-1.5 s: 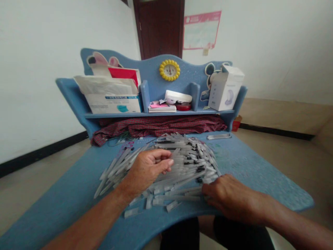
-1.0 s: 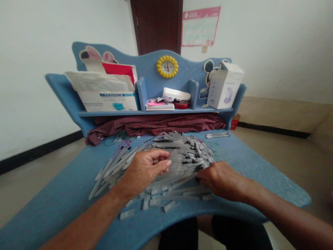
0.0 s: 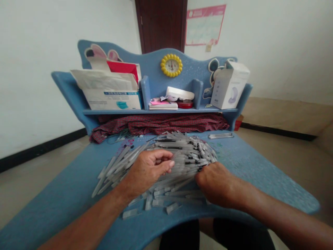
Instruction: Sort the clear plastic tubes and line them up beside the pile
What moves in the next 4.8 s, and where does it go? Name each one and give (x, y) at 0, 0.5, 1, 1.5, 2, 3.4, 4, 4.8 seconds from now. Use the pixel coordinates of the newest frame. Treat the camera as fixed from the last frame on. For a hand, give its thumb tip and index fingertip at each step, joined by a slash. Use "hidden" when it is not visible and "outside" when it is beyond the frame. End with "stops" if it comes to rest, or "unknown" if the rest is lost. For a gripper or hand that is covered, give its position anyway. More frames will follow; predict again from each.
small black pen tip: (196, 169) (192, 163) (185, 150) (183, 149) (182, 150) hidden hidden hidden
left hand: (174, 163)/(174, 160) (173, 166)/(175, 163) (176, 169)/(177, 168) (177, 168)/(177, 167) (178, 167)/(177, 167) (168, 165)/(171, 168) stops
right hand: (206, 184)/(202, 186) (193, 166)/(190, 168) (186, 151)/(183, 153) (183, 151)/(180, 152) (183, 151)/(179, 152) (178, 155)/(187, 164) (178, 156)/(185, 161) (177, 156)/(186, 164)

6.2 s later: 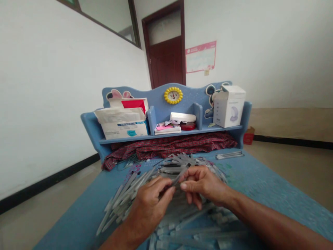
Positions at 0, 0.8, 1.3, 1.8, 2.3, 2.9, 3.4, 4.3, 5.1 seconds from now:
clear plastic pen tube: (177, 179) (184, 172) (229, 155) (227, 154) (232, 153) (229, 158) (230, 163) (269, 229) (265, 245)
left hand: (172, 188)/(174, 190) (179, 193)/(179, 197) (179, 196)/(180, 196) (179, 195)/(182, 199) (180, 196)/(182, 201) (181, 197)/(182, 200) (175, 191)/(178, 191) (184, 198)/(184, 200) outside
right hand: (180, 185)/(179, 186) (179, 180)/(181, 180) (231, 160)/(232, 157) (231, 161)/(230, 156) (225, 158)/(226, 160) (228, 160)/(228, 157) (233, 164)/(232, 165) (275, 233)/(277, 236) outside

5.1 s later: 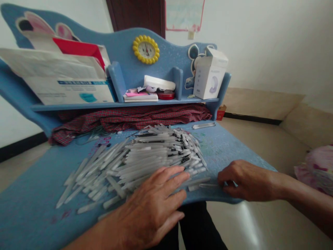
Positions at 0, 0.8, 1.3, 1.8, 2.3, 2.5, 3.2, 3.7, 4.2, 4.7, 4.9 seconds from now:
clear plastic pen tube: (219, 185) (214, 188) (210, 187) (200, 185) (188, 186) (183, 184) (177, 177) (204, 128) (202, 128) (205, 129) (205, 129)
left hand: (180, 211)/(186, 201) (183, 212)/(190, 195) (179, 202)/(186, 190) (173, 184)/(175, 171) (170, 172)/(167, 176) (169, 172)/(165, 175) (164, 170)/(160, 174) (165, 174)/(165, 172) (160, 169)/(160, 169) (161, 169)/(161, 169) (162, 170)/(162, 171)
right hand: (229, 188)/(229, 194) (226, 190)/(229, 196) (221, 192)/(225, 200) (209, 191)/(206, 196) (200, 192)/(198, 196) (194, 192)/(193, 196) (187, 185)/(191, 194) (211, 131)/(212, 134) (209, 128)/(207, 130) (205, 165)/(207, 172) (204, 184)/(206, 188)

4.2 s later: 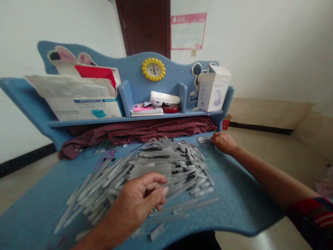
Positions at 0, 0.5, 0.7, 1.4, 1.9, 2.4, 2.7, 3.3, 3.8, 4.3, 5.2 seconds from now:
clear plastic pen tube: (197, 205) (197, 205) (197, 209) (198, 196) (170, 196) (145, 165) (133, 150) (139, 153) (138, 155) (139, 156) (159, 165)
left hand: (166, 190)/(166, 189) (167, 190)/(167, 189) (168, 191)/(168, 191) (171, 195)/(171, 194) (164, 200)/(172, 187) (137, 174)/(146, 166) (130, 160)/(135, 155) (135, 162)/(139, 158) (132, 162)/(138, 159) (134, 164)/(140, 160) (150, 175)/(155, 170)
right hand: (216, 140)/(214, 143) (214, 185)/(217, 194) (214, 208)/(216, 213) (219, 202)/(222, 209) (188, 197)/(189, 203) (170, 156)/(173, 159) (183, 160)/(185, 164) (186, 159)/(188, 165) (191, 153)/(191, 160) (193, 153)/(193, 159) (178, 159)/(178, 163)

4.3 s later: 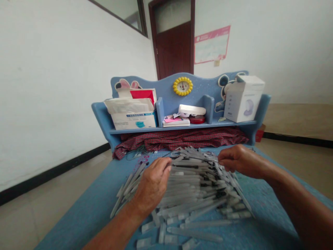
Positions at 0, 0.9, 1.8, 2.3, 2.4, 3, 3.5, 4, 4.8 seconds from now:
clear plastic pen tube: (174, 161) (190, 172) (177, 168) (176, 168) (176, 167) (180, 168) (181, 169) (183, 169) (178, 180)
small black pen tip: hidden hidden hidden hidden hidden (215, 182) (212, 178) (216, 179) (190, 185)
left hand: (169, 167)/(174, 165) (184, 180)/(187, 176) (180, 170)/(180, 164) (180, 169)/(181, 164) (180, 170)/(182, 165) (183, 173)/(183, 168) (184, 174)/(185, 169) (185, 174)/(185, 170) (189, 186)/(186, 187)
right hand: (224, 164)/(224, 171) (209, 168)/(209, 173) (226, 188)/(226, 192) (226, 190)/(223, 193) (226, 189)/(223, 191) (221, 182)/(219, 184) (215, 181)/(217, 180) (223, 176)/(221, 180) (193, 190)/(193, 191)

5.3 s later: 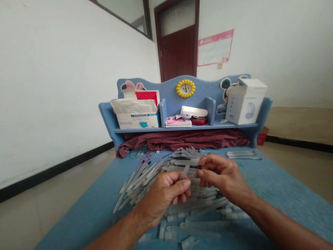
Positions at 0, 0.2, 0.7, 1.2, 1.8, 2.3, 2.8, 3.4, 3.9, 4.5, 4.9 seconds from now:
clear plastic pen tube: (183, 177) (187, 179) (191, 183) (191, 183) (193, 186) (193, 188) (192, 185) (192, 184) (192, 185) (194, 180) (194, 179)
small black pen tip: (199, 167) (200, 165) (197, 170) (198, 171) (202, 182) hidden hidden hidden hidden hidden hidden
left hand: (192, 182)/(190, 190) (194, 183)/(196, 194) (196, 187)/(199, 200) (196, 186)/(196, 199) (194, 192)/(187, 208) (193, 194)/(186, 210) (191, 191)/(184, 206) (191, 191)/(185, 205) (191, 191)/(186, 202) (191, 185)/(193, 188) (191, 186)/(191, 187)
right hand: (197, 174)/(199, 172) (199, 170)/(201, 166) (196, 177)/(197, 171) (197, 178)/(198, 174) (202, 185)/(203, 186) (201, 189)/(209, 196) (198, 184)/(205, 191) (198, 185)/(200, 185) (197, 187)/(208, 193) (199, 180)/(207, 185) (199, 179)/(207, 185)

